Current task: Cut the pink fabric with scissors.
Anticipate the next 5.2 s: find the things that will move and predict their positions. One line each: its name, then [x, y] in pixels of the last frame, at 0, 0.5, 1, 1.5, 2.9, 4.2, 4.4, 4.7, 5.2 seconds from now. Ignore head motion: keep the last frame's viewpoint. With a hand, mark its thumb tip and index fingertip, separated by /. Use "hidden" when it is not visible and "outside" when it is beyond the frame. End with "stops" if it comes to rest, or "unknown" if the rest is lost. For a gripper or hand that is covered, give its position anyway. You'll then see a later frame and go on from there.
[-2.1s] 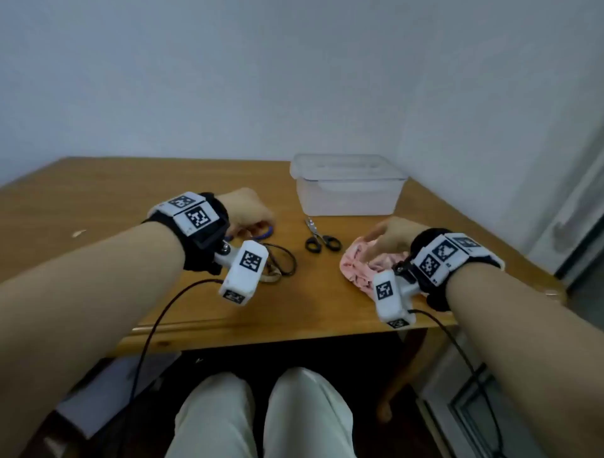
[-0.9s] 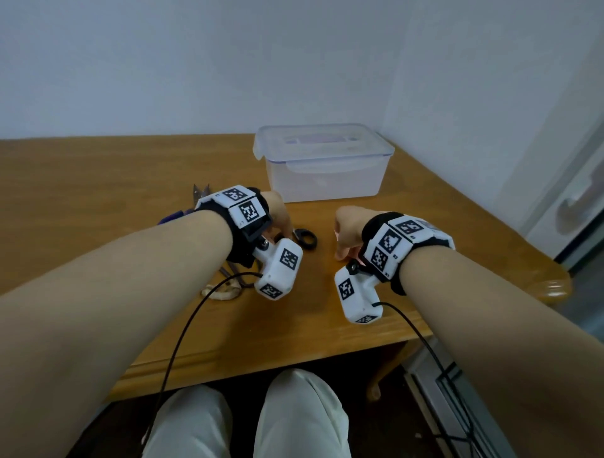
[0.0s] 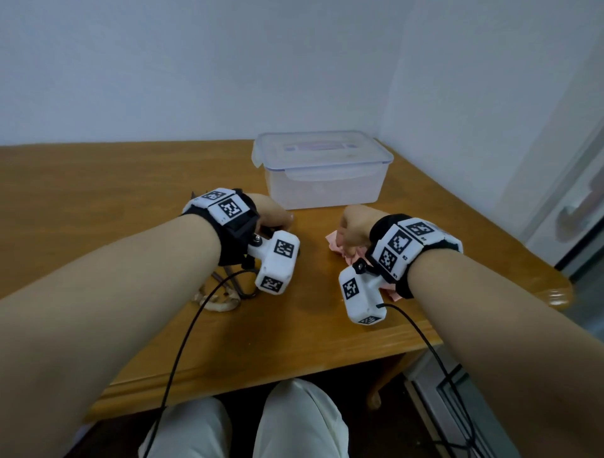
black-handled scissors: [271, 229] [251, 215] [213, 219] [207, 222] [200, 228] [221, 230] [218, 231] [211, 236] [208, 240]
pink fabric: [350, 251] [316, 242] [267, 255] [272, 256] [242, 251] [253, 259] [253, 260] [247, 263] [245, 267]
left hand: [285, 229]/[285, 236] [251, 230]/[250, 231] [231, 229]/[231, 231] [222, 225]/[224, 231] [223, 230]/[213, 243] [237, 230]/[232, 240] [238, 231]/[230, 241] [232, 235]/[224, 248] [227, 239]/[225, 250]
right hand: [344, 249]/[345, 239] [307, 215]/[303, 215] [241, 239]/[236, 225] [246, 249]/[236, 234] [237, 206]/[230, 217] [233, 217]/[230, 221] [228, 218]/[232, 222] [231, 227]/[229, 226] [222, 230]/[225, 231]

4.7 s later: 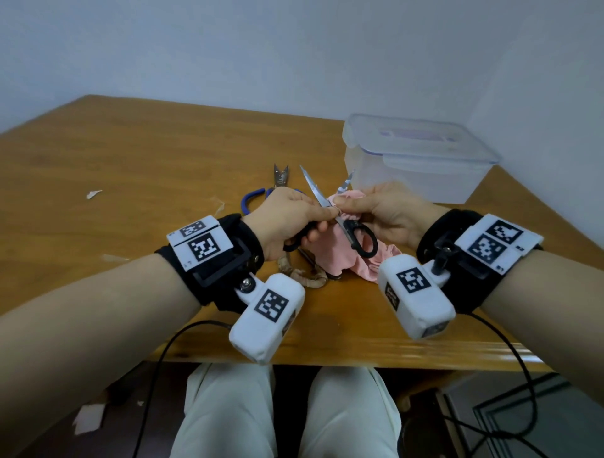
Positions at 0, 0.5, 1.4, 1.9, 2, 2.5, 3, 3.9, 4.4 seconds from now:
left hand: [337, 214]/[329, 225] [332, 217]/[328, 228] [334, 217]/[326, 228] [333, 227]/[326, 239] [333, 226]/[327, 237] [333, 223]/[328, 232] [332, 225]/[328, 235] [330, 219]/[323, 226] [332, 225]/[331, 242]
right hand: [333, 206]/[332, 204] [324, 207]/[328, 209] [334, 205]/[323, 208] [328, 216]/[329, 208] [326, 214]/[325, 209] [335, 216]/[326, 210] [324, 213]/[316, 213] [328, 191]/[328, 201] [334, 226]/[327, 214]

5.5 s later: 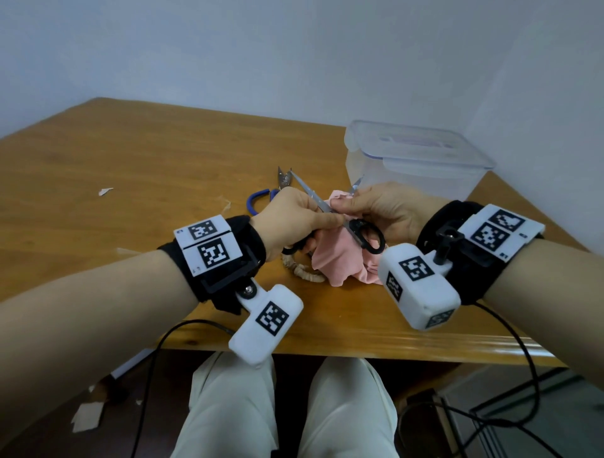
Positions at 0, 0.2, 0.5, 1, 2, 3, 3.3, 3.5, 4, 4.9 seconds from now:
black-handled scissors: [335, 215] [334, 214] [334, 214] [334, 215] [331, 217] [329, 220] [329, 224] [331, 223] [324, 215] [321, 216]
pink fabric: [343, 247] [342, 247] [342, 246] [341, 247] [344, 249] [342, 253] [342, 255] [343, 254] [361, 253] [358, 257]
left hand: [342, 220]/[332, 233] [341, 218]/[329, 232] [339, 217]/[328, 232] [335, 225]/[330, 232] [335, 229]/[324, 231] [333, 223]/[330, 235] [331, 226]/[330, 239] [334, 226]/[331, 241] [326, 218]/[322, 233] [323, 220]/[320, 234]
right hand: [327, 212]/[327, 214] [320, 209]/[328, 213] [321, 199]/[327, 209] [319, 207]/[325, 211] [332, 206]/[332, 205] [329, 211]/[326, 212] [322, 211]/[328, 219] [328, 216]/[332, 220] [350, 216]/[356, 214] [360, 199]/[362, 202]

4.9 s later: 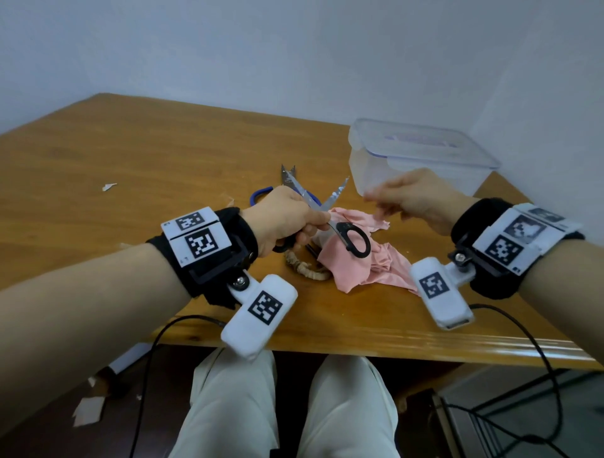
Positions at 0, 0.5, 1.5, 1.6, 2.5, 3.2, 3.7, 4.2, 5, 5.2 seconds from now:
black-handled scissors: [326, 214] [330, 218] [337, 217] [339, 218] [342, 220] [341, 224] [342, 221] [341, 225] stops
pink fabric: [362, 256] [368, 234] [361, 254] [362, 254] [359, 253] [358, 257] [358, 254] [357, 260] stops
left hand: [327, 218]/[325, 232] [332, 220]/[326, 234] [341, 223]/[331, 234] [342, 225]/[330, 236] [347, 222]/[340, 235] [346, 223]/[337, 239] [344, 223]/[337, 236] [342, 226]/[337, 239] [339, 231]/[336, 242] [343, 232]/[340, 242]
right hand: [365, 198]/[367, 200] [371, 199]/[373, 200] [354, 212]/[344, 204] [351, 210]/[343, 205] [348, 201]/[345, 199] [345, 205]/[341, 202] [345, 203]/[347, 197] [344, 205]/[346, 205] [358, 202]/[352, 202] [355, 200]/[348, 203]

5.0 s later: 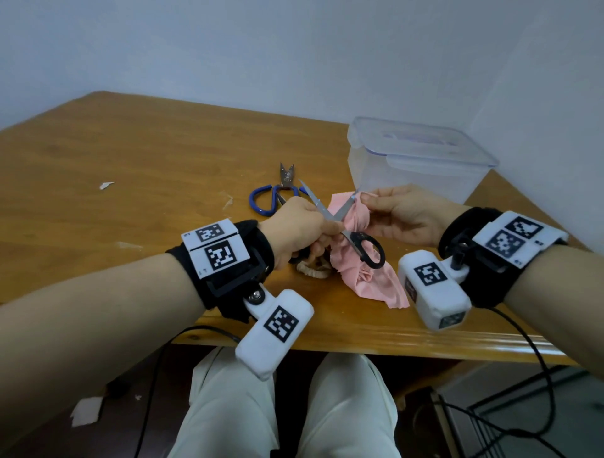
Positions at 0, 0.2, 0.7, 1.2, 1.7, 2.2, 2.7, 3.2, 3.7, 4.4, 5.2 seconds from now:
black-handled scissors: [338, 225] [339, 226] [344, 231] [341, 232] [343, 237] [340, 226] [340, 231] [341, 231] [334, 226] [344, 208] [345, 211]
pink fabric: [360, 257] [360, 258] [361, 256] [358, 258] [360, 257] [365, 247] [373, 244] [376, 243] [376, 248] [362, 255] [359, 257]
left hand: [338, 229]/[335, 239] [342, 229]/[339, 240] [345, 234]/[342, 247] [342, 233]/[339, 245] [341, 242]/[339, 251] [341, 229]/[336, 240] [339, 238]/[335, 248] [338, 235]/[335, 246] [334, 229]/[328, 242] [349, 213]/[343, 223] [349, 215]/[343, 227]
right hand: [357, 200]/[351, 200] [354, 198]/[347, 201] [357, 207]/[356, 207] [352, 209]/[347, 208] [364, 206]/[360, 206] [371, 212]/[366, 204] [386, 198]/[383, 208] [387, 191]/[396, 202] [374, 193]/[384, 201] [363, 209]/[343, 201] [339, 208]/[344, 210]

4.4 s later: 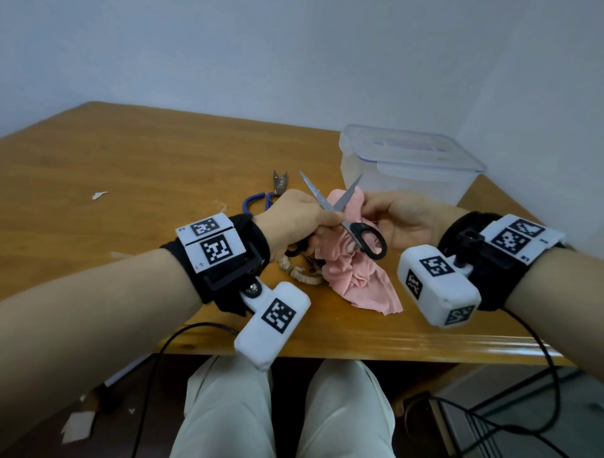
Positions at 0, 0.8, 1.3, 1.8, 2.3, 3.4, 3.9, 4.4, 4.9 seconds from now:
black-handled scissors: [336, 214] [337, 218] [336, 223] [335, 227] [336, 228] [315, 209] [302, 192] [304, 191] [298, 176]
pink fabric: [355, 261] [352, 263] [352, 263] [353, 262] [356, 261] [360, 252] [363, 237] [352, 249] [343, 239]
left hand: [342, 219]/[336, 229] [342, 221]/[336, 233] [342, 227]/[336, 237] [339, 232]/[334, 240] [339, 233]/[332, 243] [320, 214]/[317, 229] [298, 195]/[301, 207] [303, 196]/[302, 204] [300, 209]/[306, 200]
right hand: [355, 215]/[335, 208] [331, 214]/[337, 216] [330, 216]/[331, 218] [339, 216]/[336, 223] [345, 210]/[338, 221] [359, 199]/[358, 201] [376, 172]/[379, 170] [333, 206]/[335, 204] [324, 187]/[324, 186]

